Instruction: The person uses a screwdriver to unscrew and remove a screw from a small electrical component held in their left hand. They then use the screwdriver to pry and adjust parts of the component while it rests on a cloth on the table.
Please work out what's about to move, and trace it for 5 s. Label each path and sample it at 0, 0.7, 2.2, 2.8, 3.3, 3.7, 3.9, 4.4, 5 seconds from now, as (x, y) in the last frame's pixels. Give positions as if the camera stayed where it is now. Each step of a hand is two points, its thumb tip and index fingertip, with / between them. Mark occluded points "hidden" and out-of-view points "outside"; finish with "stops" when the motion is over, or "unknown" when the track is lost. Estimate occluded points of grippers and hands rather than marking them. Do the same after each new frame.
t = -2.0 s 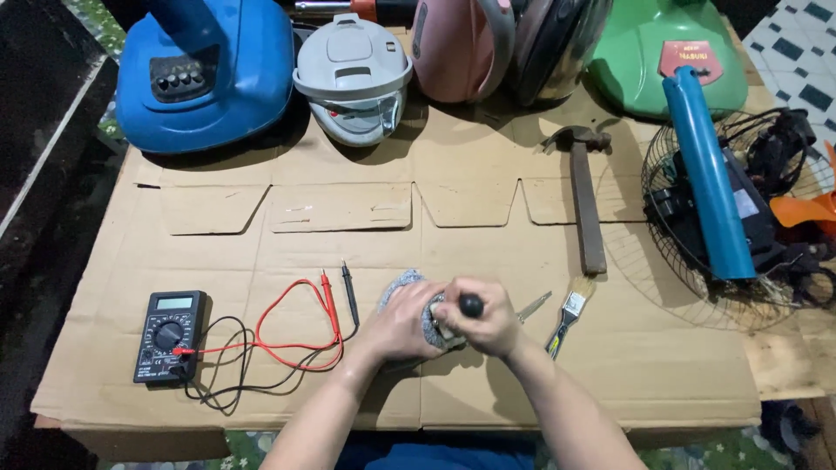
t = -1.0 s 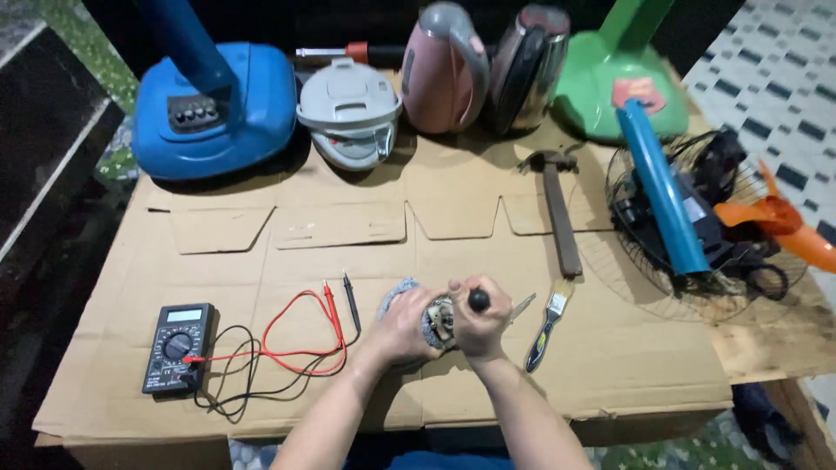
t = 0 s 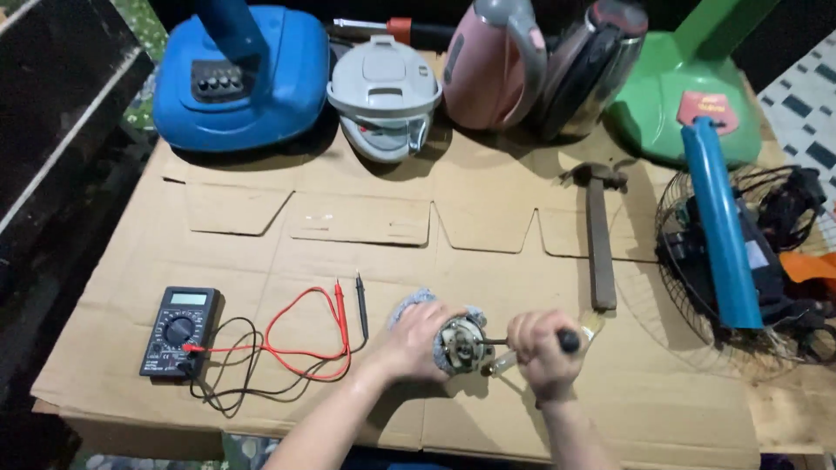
black-handled screwdriver: (525, 342) (528, 345) (547, 345) (551, 340) (543, 339) (529, 320) (515, 309) (541, 324) (518, 275)
right hand: (534, 328)/(539, 345) (548, 313)/(554, 331) (588, 333)/(578, 343) (588, 326)/(589, 342) (565, 309)/(560, 331) (528, 296)/(538, 313) (511, 272)/(514, 294) (565, 288)/(581, 286) (499, 246)/(506, 255)

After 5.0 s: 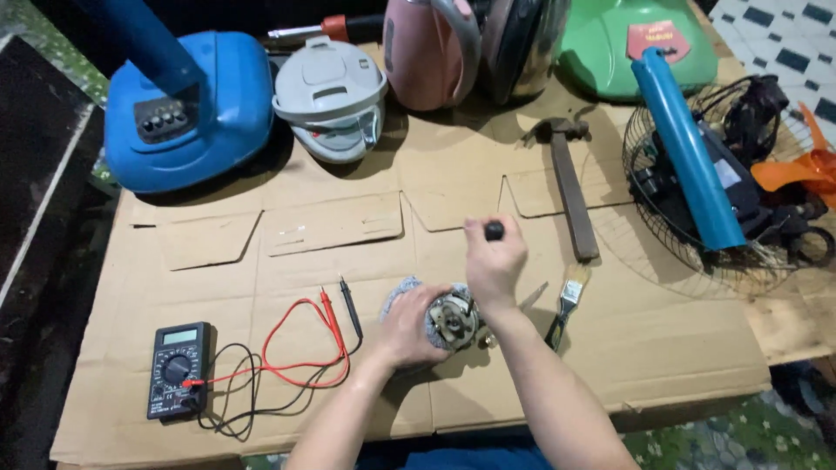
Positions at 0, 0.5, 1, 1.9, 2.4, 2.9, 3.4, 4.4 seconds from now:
black-handled screwdriver: (490, 245) (486, 282) (486, 293) (509, 315) (517, 315) (498, 299) (494, 294) (509, 308)
right hand: (467, 220)/(475, 228) (461, 267)/(477, 271) (454, 283)/(461, 289) (530, 296)/(521, 318) (526, 296)/(521, 317) (473, 284)/(478, 304) (484, 276)/(489, 291) (487, 284)/(488, 301)

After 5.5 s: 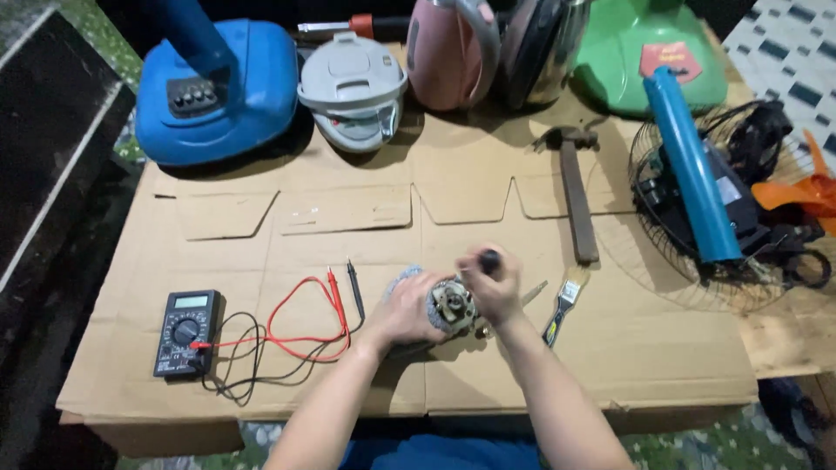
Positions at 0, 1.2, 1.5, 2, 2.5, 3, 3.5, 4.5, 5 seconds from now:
black-handled screwdriver: (485, 270) (503, 333) (499, 329) (498, 315) (508, 312) (507, 325) (508, 320) (500, 327) (466, 330)
right hand: (460, 253)/(468, 271) (520, 328)/(517, 330) (513, 319)/(512, 328) (515, 295)/(513, 315) (513, 301)/(523, 314) (518, 297)/(522, 317) (557, 302)/(539, 320) (558, 320)/(535, 330) (444, 320)/(453, 322)

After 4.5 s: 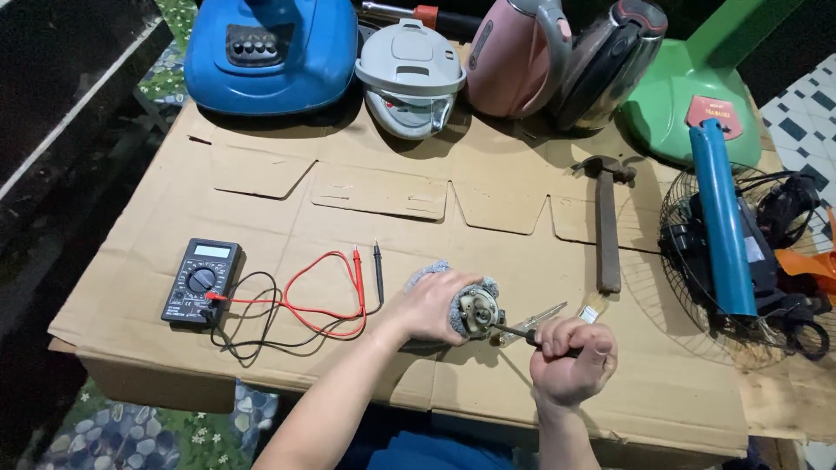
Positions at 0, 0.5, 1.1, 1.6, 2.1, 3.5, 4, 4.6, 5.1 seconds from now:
black-handled screwdriver: (543, 339) (505, 336) (545, 339) (542, 339) (542, 340) (546, 333) (548, 324) (579, 328) (554, 312)
small metal electric motor: (478, 313) (477, 310) (477, 313) (483, 308) (481, 306) (482, 311) (478, 306) (480, 316) (492, 324)
blue-grey cloth: (435, 275) (435, 272) (432, 279) (438, 274) (438, 273) (439, 271) (438, 267) (438, 277) (460, 292)
right hand: (612, 344)/(578, 349) (483, 322)/(492, 326) (591, 320)/(583, 343) (601, 331)/(575, 346) (569, 332)/(559, 344) (576, 329)/(568, 349) (562, 327)/(567, 338) (625, 312)/(612, 327) (594, 314)/(582, 331)

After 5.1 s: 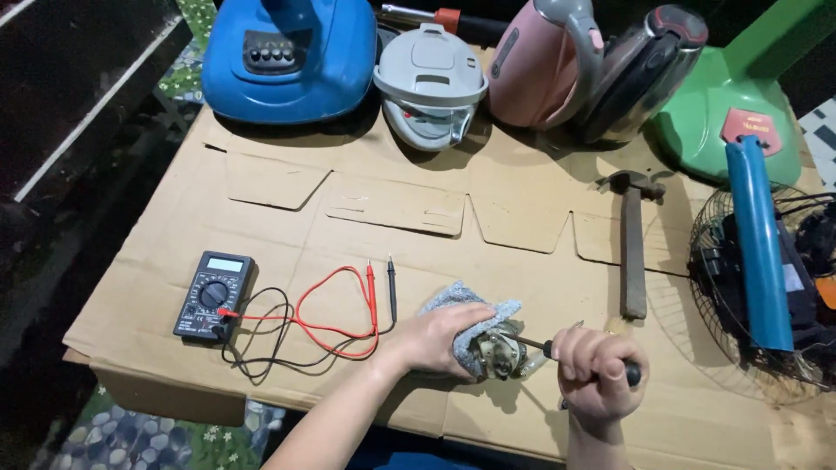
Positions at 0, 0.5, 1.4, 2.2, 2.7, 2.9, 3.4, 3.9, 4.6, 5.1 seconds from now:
black-handled screwdriver: (567, 352) (594, 384) (576, 393) (581, 365) (560, 363) (545, 365) (573, 378) (568, 386) (575, 368) (583, 387)
small metal electric motor: (500, 350) (489, 341) (489, 341) (489, 341) (481, 348) (480, 353) (479, 339) (483, 340) (490, 340) (490, 333)
blue-grey cloth: (468, 316) (457, 305) (446, 316) (444, 313) (458, 319) (453, 316) (449, 309) (450, 317) (457, 317) (458, 305)
left hand: (470, 377)/(491, 310) (458, 324)/(468, 284) (444, 336)/(468, 293) (459, 352)/(460, 286) (472, 385)/(491, 300) (470, 385)/(494, 315) (470, 361)/(482, 303) (463, 367)/(492, 309) (464, 375)/(496, 307) (474, 362)/(499, 304)
right hand: (612, 360)/(598, 375) (678, 425)/(651, 420) (611, 373)/(609, 402) (632, 356)/(607, 371) (585, 364)/(564, 374) (588, 352)/(557, 366) (643, 388)/(607, 397) (620, 381)/(600, 402) (641, 375)/(605, 383) (633, 400)/(606, 411)

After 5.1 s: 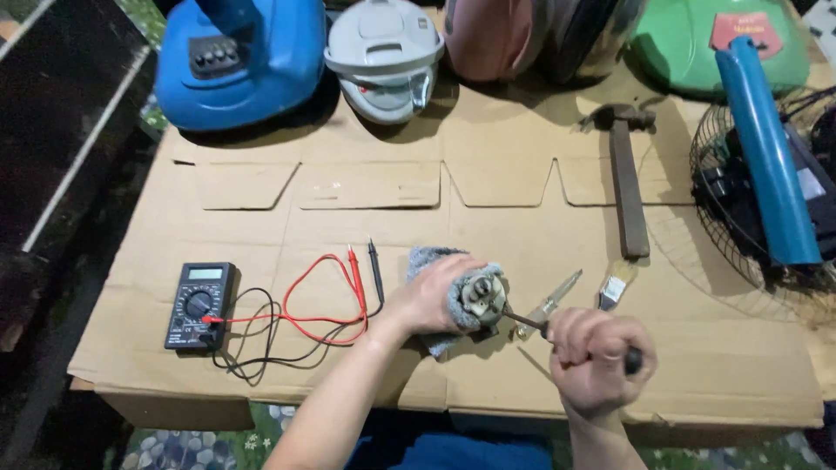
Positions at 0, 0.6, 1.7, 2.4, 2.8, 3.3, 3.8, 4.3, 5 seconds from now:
black-handled screwdriver: (564, 336) (530, 323) (524, 312) (541, 297) (545, 317) (592, 320) (536, 311) (533, 291) (537, 292)
small metal electric motor: (482, 298) (489, 299) (493, 303) (498, 300) (492, 299) (494, 301) (496, 310) (500, 314) (495, 307)
blue-grey cloth: (444, 274) (443, 277) (443, 273) (450, 284) (451, 283) (452, 290) (446, 293) (452, 289) (451, 288)
left hand: (469, 329)/(485, 266) (471, 332)/(484, 268) (469, 331)/(484, 267) (479, 333)/(493, 268) (472, 334)/(491, 272) (484, 348)/(492, 276) (472, 344)/(487, 279) (481, 347)/(489, 277) (478, 342)/(487, 276)
right hand: (615, 341)/(593, 357) (530, 338)/(538, 337) (530, 327)/(535, 334) (576, 304)/(552, 308) (541, 350)/(545, 339) (657, 278)/(644, 278) (555, 278)/(555, 294) (550, 234)/(552, 255) (553, 231)/(557, 249)

